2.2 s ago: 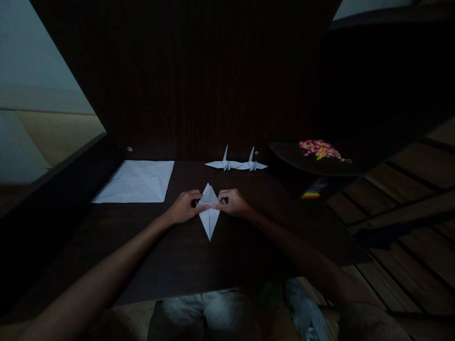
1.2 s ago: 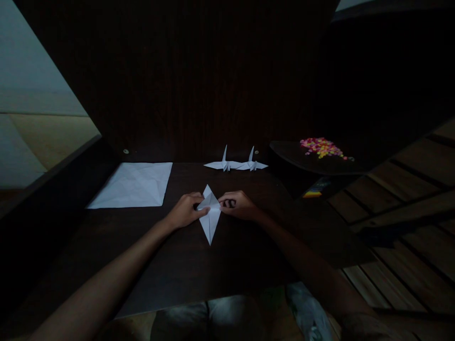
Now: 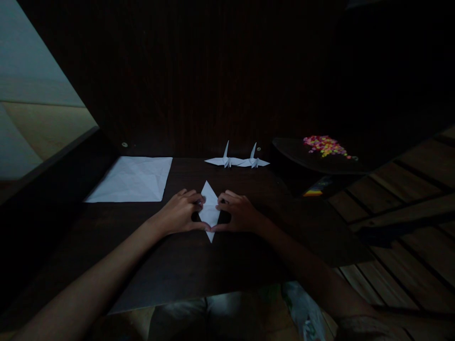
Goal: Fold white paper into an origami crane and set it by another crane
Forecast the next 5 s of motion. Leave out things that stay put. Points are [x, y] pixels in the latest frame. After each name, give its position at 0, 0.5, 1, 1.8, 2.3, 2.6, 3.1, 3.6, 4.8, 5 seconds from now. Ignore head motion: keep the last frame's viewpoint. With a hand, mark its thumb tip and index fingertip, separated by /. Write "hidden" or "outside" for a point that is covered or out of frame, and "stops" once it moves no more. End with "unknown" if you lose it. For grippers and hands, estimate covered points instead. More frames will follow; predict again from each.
white diamond-shaped folded paper: [209, 210] [209, 209] [209, 209] [209, 198] [211, 214] [210, 218] [206, 193] [210, 214] [210, 228] [209, 230]
left hand: [210, 231]/[203, 214] [214, 245]/[203, 219] [213, 231]/[207, 211] [206, 198]/[201, 186] [213, 208]/[214, 202] [217, 216]/[215, 212] [197, 202]/[212, 184] [215, 205]/[213, 185] [218, 211]/[217, 209] [218, 211]/[218, 210]
right hand: [212, 233]/[219, 214] [214, 239]/[218, 214] [220, 216]/[214, 209] [220, 196]/[223, 197] [224, 191]/[227, 193] [224, 194]/[228, 206] [222, 197]/[222, 194] [225, 190]/[225, 197] [225, 195]/[226, 189] [226, 194]/[227, 189]

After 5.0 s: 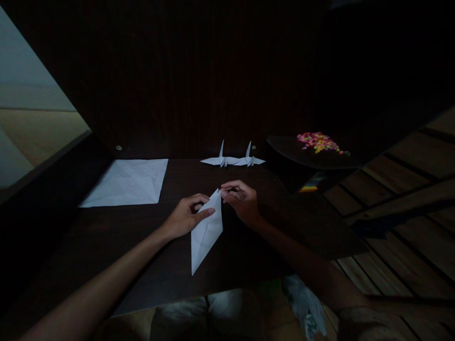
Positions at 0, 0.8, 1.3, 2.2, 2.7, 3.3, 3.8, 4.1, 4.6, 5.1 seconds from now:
white diamond-shaped folded paper: [206, 229] [201, 227] [205, 234] [199, 243] [197, 245] [197, 245] [205, 238] [205, 228] [207, 223] [206, 223]
left hand: [215, 211]/[215, 210] [212, 210]/[212, 210] [215, 210]/[212, 214] [215, 217]/[205, 222] [217, 220]/[203, 225] [217, 220]/[207, 224] [217, 215]/[210, 220] [214, 209]/[209, 212] [211, 203]/[207, 207] [210, 203]/[208, 206]
right hand: [222, 193]/[223, 188] [219, 198]/[217, 198] [214, 202]/[214, 205] [216, 205]/[215, 208] [216, 203]/[216, 208] [218, 207]/[216, 208] [215, 201]/[216, 205] [213, 205]/[213, 207] [212, 208]/[213, 210] [210, 209]/[214, 213]

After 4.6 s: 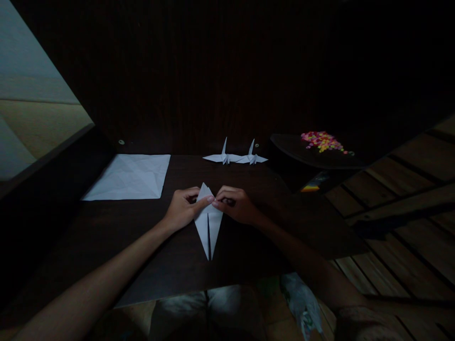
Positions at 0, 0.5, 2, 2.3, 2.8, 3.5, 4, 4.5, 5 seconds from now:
white diamond-shaped folded paper: [208, 219] [208, 219] [215, 227] [216, 227] [216, 228] [217, 231] [215, 232] [217, 229] [214, 226]
left hand: [213, 200]/[209, 203] [212, 199]/[210, 203] [216, 202]/[218, 203] [216, 202]/[217, 204] [218, 205]/[219, 206] [219, 206]/[219, 210] [218, 203]/[220, 205] [217, 202]/[218, 204] [215, 202]/[214, 203]
right hand: [214, 204]/[215, 207] [213, 205]/[216, 210] [217, 196]/[215, 199] [217, 195]/[215, 200] [215, 198]/[215, 202] [218, 197]/[219, 201] [218, 195]/[218, 200] stops

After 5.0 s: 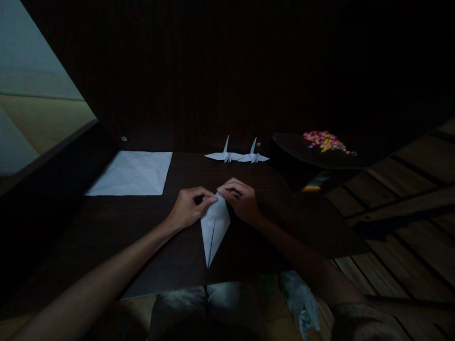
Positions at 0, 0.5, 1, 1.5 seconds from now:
right hand: [220, 191]/[219, 194] [221, 190]/[220, 194] [223, 187]/[222, 191] [215, 198]/[219, 204]

